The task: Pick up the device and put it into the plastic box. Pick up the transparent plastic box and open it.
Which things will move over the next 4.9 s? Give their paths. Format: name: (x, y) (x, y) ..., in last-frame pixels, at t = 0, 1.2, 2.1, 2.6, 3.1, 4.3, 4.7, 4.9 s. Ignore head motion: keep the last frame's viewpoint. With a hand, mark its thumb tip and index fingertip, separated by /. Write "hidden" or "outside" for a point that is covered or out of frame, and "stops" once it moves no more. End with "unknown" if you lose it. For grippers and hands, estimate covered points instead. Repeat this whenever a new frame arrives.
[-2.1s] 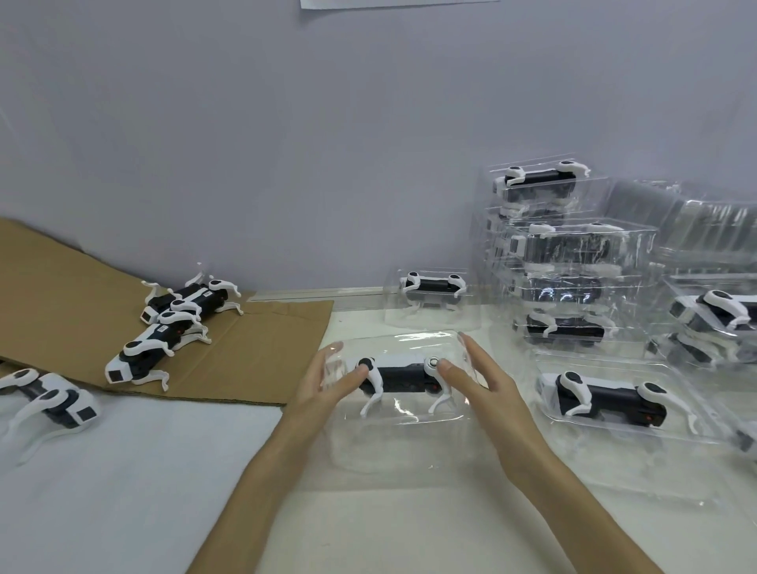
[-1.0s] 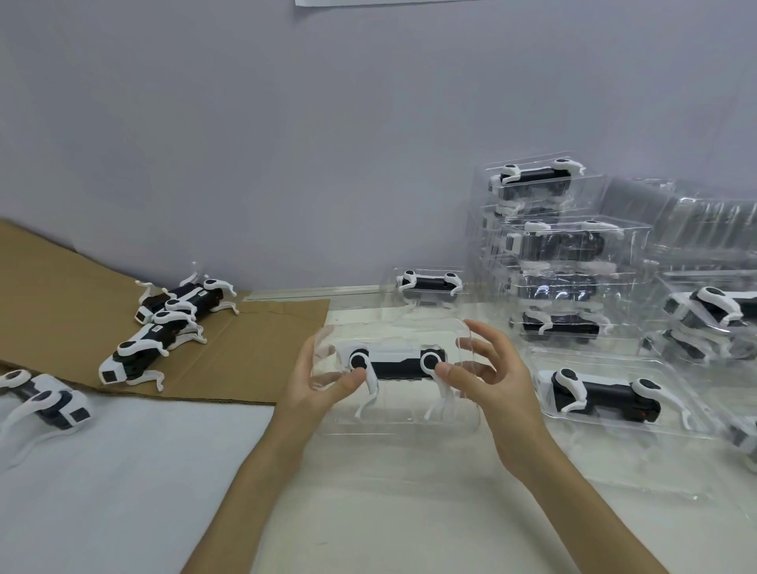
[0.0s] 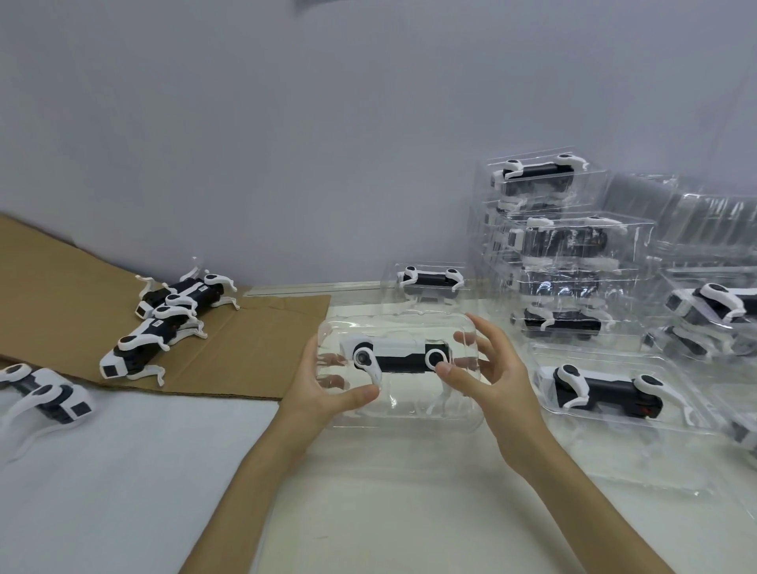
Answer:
black and white robot dog: (397, 359) (402, 368) (395, 372) (395, 372) (400, 362) (416, 250) (420, 248) (424, 246)
clear plastic box: (400, 373) (403, 379) (398, 388) (397, 393) (408, 382) (422, 265) stops
left hand: (376, 395)/(341, 327) (368, 372)/(350, 324) (333, 348)/(317, 334) (343, 359)/(334, 348) (328, 356)/(342, 348) (318, 355)/(336, 355) stops
right hand: (434, 366)/(463, 312) (433, 380)/(453, 319) (447, 351)/(474, 320) (379, 435)/(385, 365) (393, 404)/(391, 346) (416, 270)/(416, 249) (418, 275)/(407, 237) (421, 270)/(411, 234)

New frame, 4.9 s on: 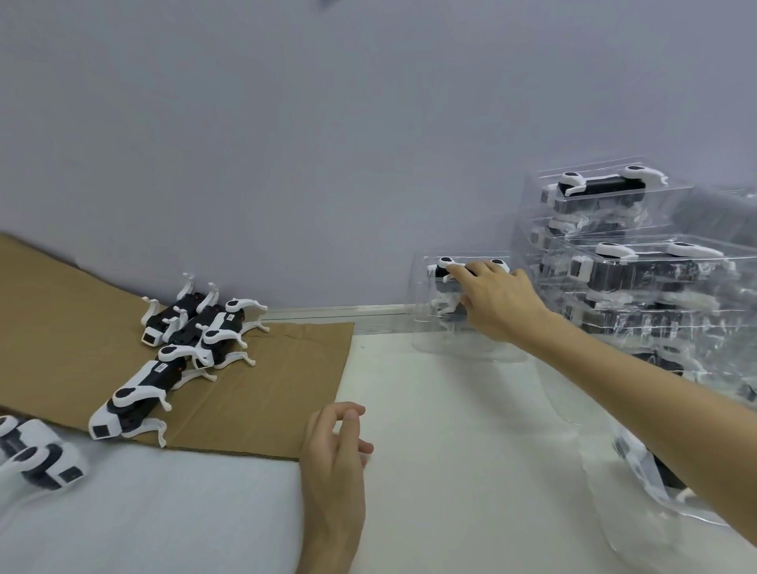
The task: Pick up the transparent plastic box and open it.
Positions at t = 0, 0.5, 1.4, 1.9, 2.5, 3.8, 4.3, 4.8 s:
stack of clear plastic boxes: hidden hidden hidden hidden hidden (450, 135) (328, 335) (336, 366)
left hand: (344, 412)/(366, 414) (346, 412)/(368, 414) (347, 414)/(369, 421) (332, 415)/(356, 428) (352, 426)/(375, 449) (355, 419)/(381, 435) (356, 415)/(370, 418) (344, 405)/(334, 391)
right hand: (462, 300)/(449, 258) (479, 327)/(454, 260) (451, 302)/(456, 252) (290, 362)/(290, 336) (566, 271)/(550, 259) (506, 219)/(518, 204) (349, 353)/(356, 335) (379, 410)/(379, 399)

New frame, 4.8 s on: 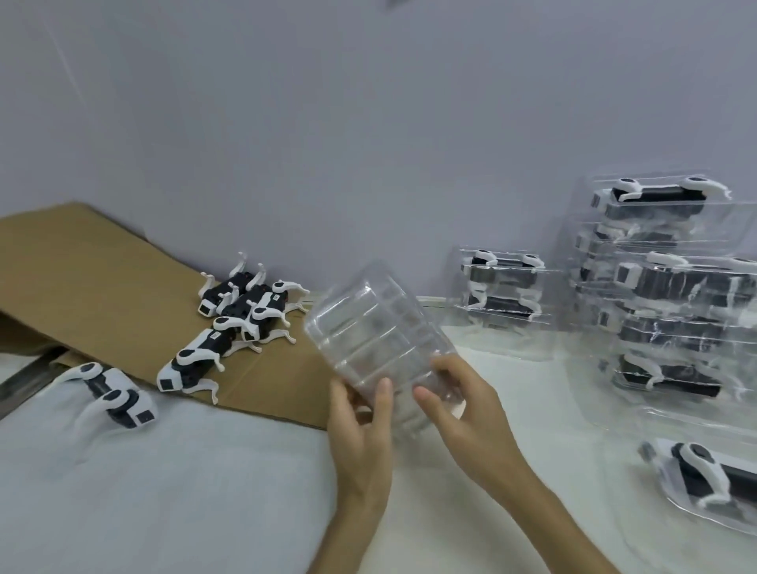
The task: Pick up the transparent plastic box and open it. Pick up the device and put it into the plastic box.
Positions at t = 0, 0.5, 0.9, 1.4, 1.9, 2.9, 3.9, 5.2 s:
stack of clear plastic boxes: (381, 346) (444, 357) (432, 357) (421, 355) (375, 344) (381, 310) (396, 334) (396, 334)
clear plastic box: hidden hidden hidden hidden (446, 346) (516, 373) (458, 473) (470, 484)
left hand: (388, 381)/(376, 368) (429, 400)/(435, 386) (412, 395)/(418, 387) (398, 390)/(409, 385) (347, 380)/(355, 369) (398, 346)/(401, 342) (408, 410)/(389, 358) (405, 417)/(401, 393)
right hand: (418, 389)/(419, 379) (448, 406)/(448, 399) (445, 407)/(451, 413) (446, 411)/(448, 399) (479, 384)/(477, 387) (527, 472)/(531, 441) (552, 451)/(540, 427) (542, 446)/(532, 447)

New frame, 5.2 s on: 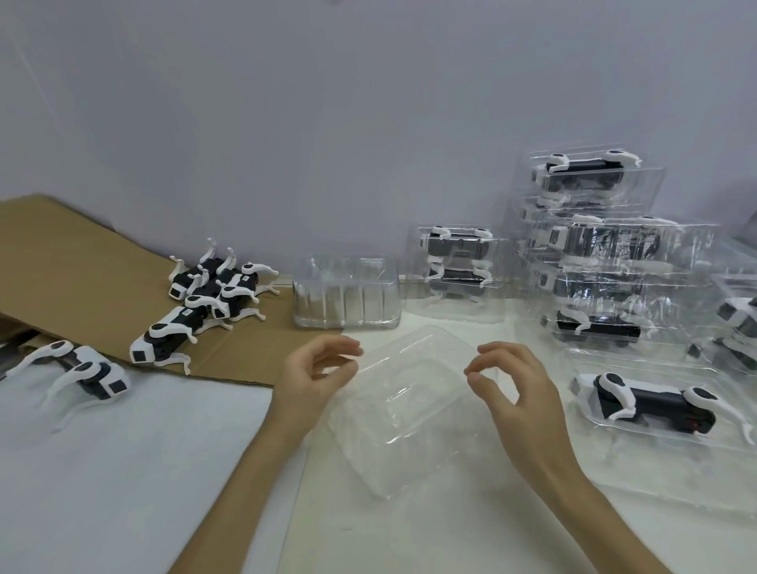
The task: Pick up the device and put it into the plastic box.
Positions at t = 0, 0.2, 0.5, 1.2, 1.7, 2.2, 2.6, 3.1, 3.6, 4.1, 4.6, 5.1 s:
clear plastic box: (408, 408) (398, 402) (398, 402) (398, 402) (398, 402) (398, 402) (411, 408) (421, 439) (421, 436) (408, 440) (408, 433) (400, 425)
black and white robot dog: (170, 333) (170, 333) (172, 332) (206, 315) (317, 302) (424, 365) (466, 343) (432, 377) (426, 382) (408, 390) (410, 394) (405, 390)
left hand: (360, 368)/(356, 347) (299, 337)/(295, 326) (202, 345)/(154, 319) (203, 306)/(205, 309) (289, 318)/(309, 316) (378, 378)/(399, 385) (371, 398)/(354, 342) (362, 388)/(370, 350) (358, 388)/(367, 354) (357, 367)/(357, 358) (343, 378)/(339, 364) (341, 363)/(356, 387)
right hand: (471, 375)/(463, 377) (459, 410)/(447, 403) (450, 409)/(442, 407) (452, 398)/(446, 401) (467, 374)/(461, 348) (463, 371)/(460, 331) (507, 350)/(508, 322) (466, 376)/(457, 350) (458, 384)/(451, 357) (446, 400)/(439, 371) (457, 402)/(435, 375) (459, 369)/(450, 369)

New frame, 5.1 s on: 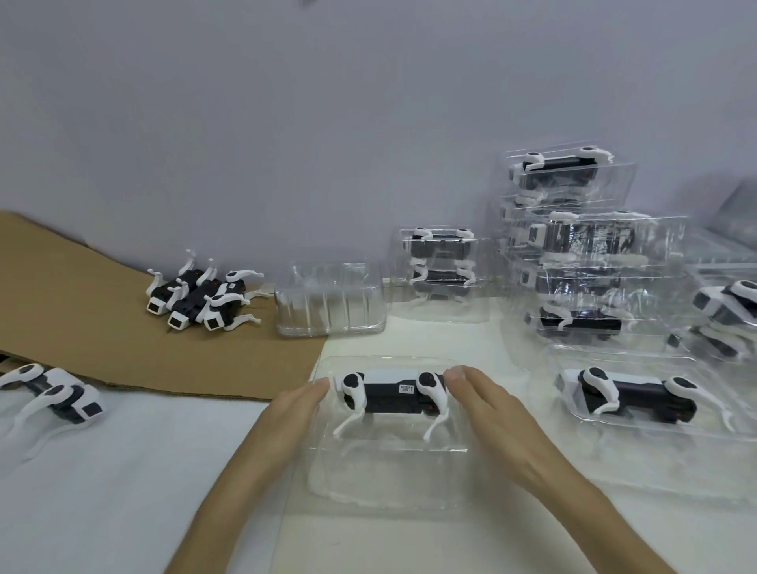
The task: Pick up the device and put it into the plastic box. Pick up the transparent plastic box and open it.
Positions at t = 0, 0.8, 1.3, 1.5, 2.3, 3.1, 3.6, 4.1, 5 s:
clear plastic box: (388, 432) (388, 394) (385, 396) (385, 393) (392, 398) (396, 408) (396, 408) (419, 405) (400, 218)
black and white robot dog: (392, 395) (383, 378) (385, 379) (384, 379) (389, 383) (395, 392) (394, 392) (417, 386) (404, 207)
left hand: (326, 372)/(341, 396) (356, 380)/(324, 319) (356, 383)/(318, 319) (369, 411)/(328, 325) (362, 395)/(334, 332) (353, 396)/(354, 360) (346, 391)/(346, 369) (346, 384)/(345, 364) (327, 395)/(343, 395)
right hand: (444, 372)/(437, 372) (436, 380)/(451, 323) (429, 399)/(454, 336) (430, 400)/(455, 336) (435, 387)/(450, 342) (441, 399)/(450, 338) (437, 392)/(455, 334) (446, 373)/(472, 334) (398, 240)/(397, 198)

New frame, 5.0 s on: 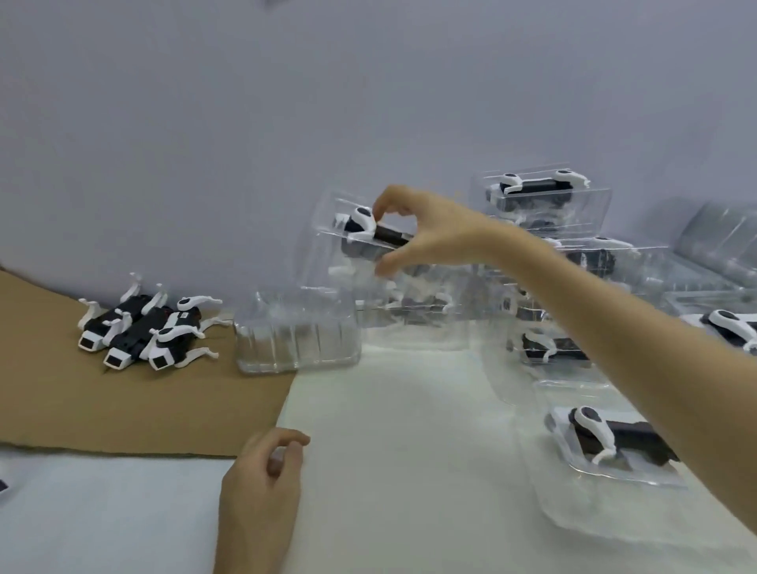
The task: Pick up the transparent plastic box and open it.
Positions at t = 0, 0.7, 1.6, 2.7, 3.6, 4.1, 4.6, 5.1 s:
stack of clear plastic boxes: (297, 331) (297, 331) (281, 353) (350, 400) (357, 397) (347, 405) stops
clear plastic box: (376, 246) (414, 244) (411, 250) stops
black and white robot dog: (381, 234) (407, 234) stops
left hand: (295, 447)/(314, 447) (283, 447)/(300, 450) (267, 418)/(260, 415) (320, 434)/(334, 435) (331, 444)/(290, 470) (313, 434)/(276, 463) (298, 438)/(278, 466) (328, 448)/(307, 456)
right hand: (375, 272)/(372, 224) (412, 240)/(402, 227) (296, 365)/(314, 367) (361, 459)/(376, 446) (365, 442)/(377, 442) (371, 434)/(371, 429) (377, 430)/(380, 432) (359, 463)/(355, 439)

